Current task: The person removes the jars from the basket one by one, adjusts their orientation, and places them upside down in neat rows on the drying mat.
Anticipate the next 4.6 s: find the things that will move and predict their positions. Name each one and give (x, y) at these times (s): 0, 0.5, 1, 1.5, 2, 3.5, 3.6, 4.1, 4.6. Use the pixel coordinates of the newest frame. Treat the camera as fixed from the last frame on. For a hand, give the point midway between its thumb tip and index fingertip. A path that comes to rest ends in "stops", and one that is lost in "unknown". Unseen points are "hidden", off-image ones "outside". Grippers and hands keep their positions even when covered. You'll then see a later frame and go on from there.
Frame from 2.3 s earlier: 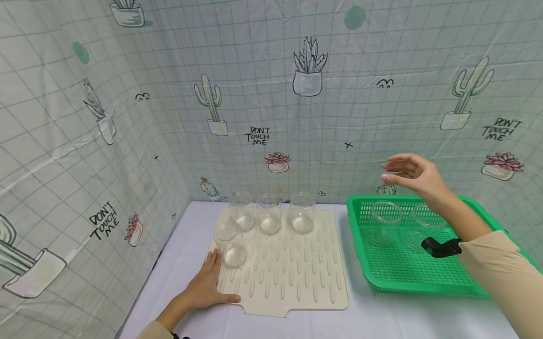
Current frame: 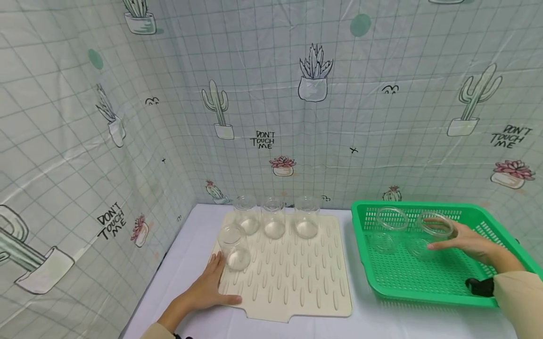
clear plastic jar: (430, 236) (441, 232) (447, 216) (452, 212) (444, 209) (376, 226) (372, 226) (356, 228) (349, 230)
left hand: (235, 272) (228, 265) (220, 252) (218, 239) (235, 228) (313, 222) (316, 222) (333, 225) (337, 227)
right hand: (425, 230) (437, 223) (441, 211) (444, 206) (437, 205) (368, 228) (365, 229) (353, 227) (342, 232)

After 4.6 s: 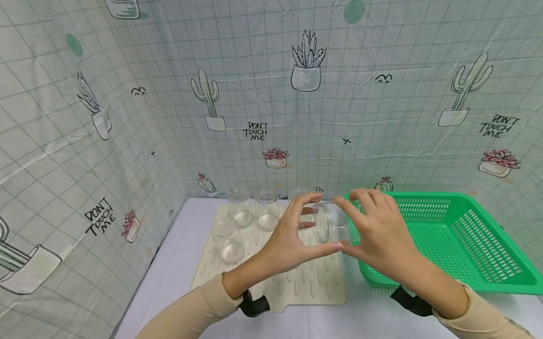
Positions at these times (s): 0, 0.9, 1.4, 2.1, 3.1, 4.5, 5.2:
clear plastic jar: (344, 222) (342, 221) (346, 218) (346, 217) (348, 217) (332, 216) (310, 221)
left hand: (332, 219) (329, 219) (326, 216) (324, 214) (327, 215) (251, 210) (221, 232)
right hand: (336, 224) (336, 223) (367, 210) (375, 210) (361, 210) (339, 206) (321, 213)

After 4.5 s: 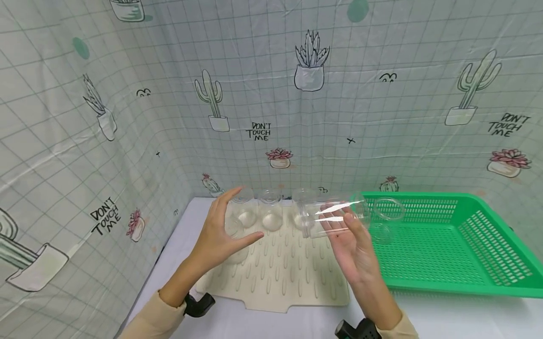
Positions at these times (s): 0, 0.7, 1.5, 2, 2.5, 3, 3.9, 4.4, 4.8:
clear plastic jar: (335, 217) (313, 221) (300, 231) (295, 230) (285, 229) (274, 230) (266, 239) stops
left hand: (254, 210) (225, 232) (230, 259) (232, 265) unknown
right hand: (342, 207) (324, 213) (309, 224) (308, 220) (287, 218) (275, 221) (264, 232) (264, 233) (267, 229)

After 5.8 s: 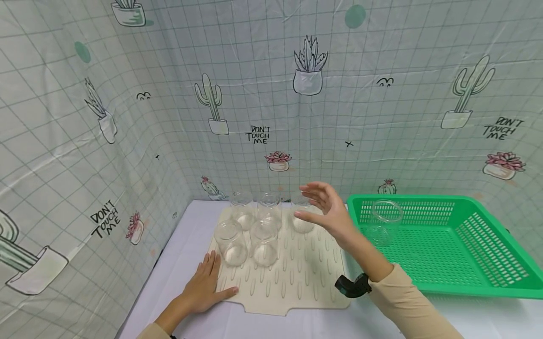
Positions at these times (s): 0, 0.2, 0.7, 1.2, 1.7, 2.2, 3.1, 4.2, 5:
clear plastic jar: (383, 223) (383, 223) (383, 223) (383, 223) (383, 223) (383, 223) (384, 222) (384, 218) (399, 204)
right hand: (304, 198) (320, 193) (346, 190) (380, 188) (392, 195) (387, 205) (384, 214) (382, 212) (395, 197)

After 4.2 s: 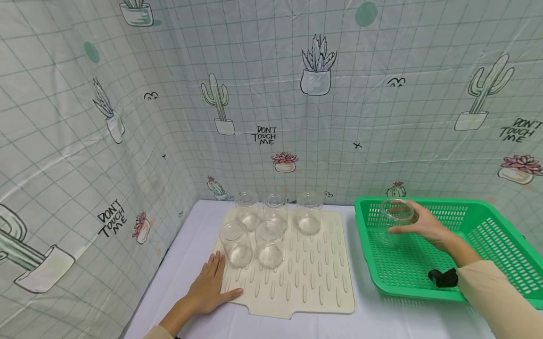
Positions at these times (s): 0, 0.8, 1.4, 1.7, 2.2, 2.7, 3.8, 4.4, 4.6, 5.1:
clear plastic jar: (393, 222) (409, 208) (422, 202) (419, 203) (411, 204) (403, 205) (378, 214) (364, 218) (364, 218) (373, 218)
left hand: (235, 270) (235, 270) (231, 264) (220, 253) (220, 225) (261, 199) (362, 207) (362, 216) (361, 217) (353, 214)
right hand: (390, 215) (405, 200) (414, 195) (412, 196) (402, 199) (398, 203) (369, 215) (360, 220) (360, 221) (376, 216)

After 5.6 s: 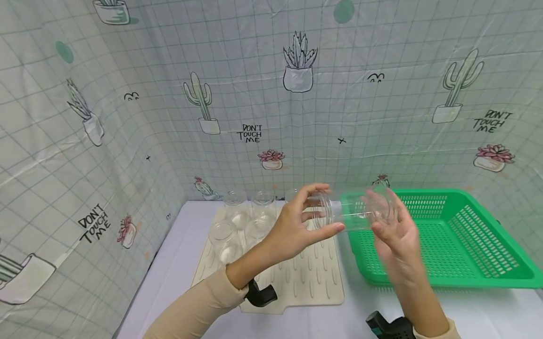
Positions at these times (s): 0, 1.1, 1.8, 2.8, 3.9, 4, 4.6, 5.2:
clear plastic jar: (355, 209) (352, 208) (334, 207) (315, 218) (311, 223) (311, 224) (301, 232) (295, 238)
left hand: (336, 206) (328, 206) (272, 199) (211, 229) (226, 261) stops
right hand: (378, 202) (367, 195) (346, 192) (329, 202) (317, 211) (314, 213) (301, 222) (295, 227)

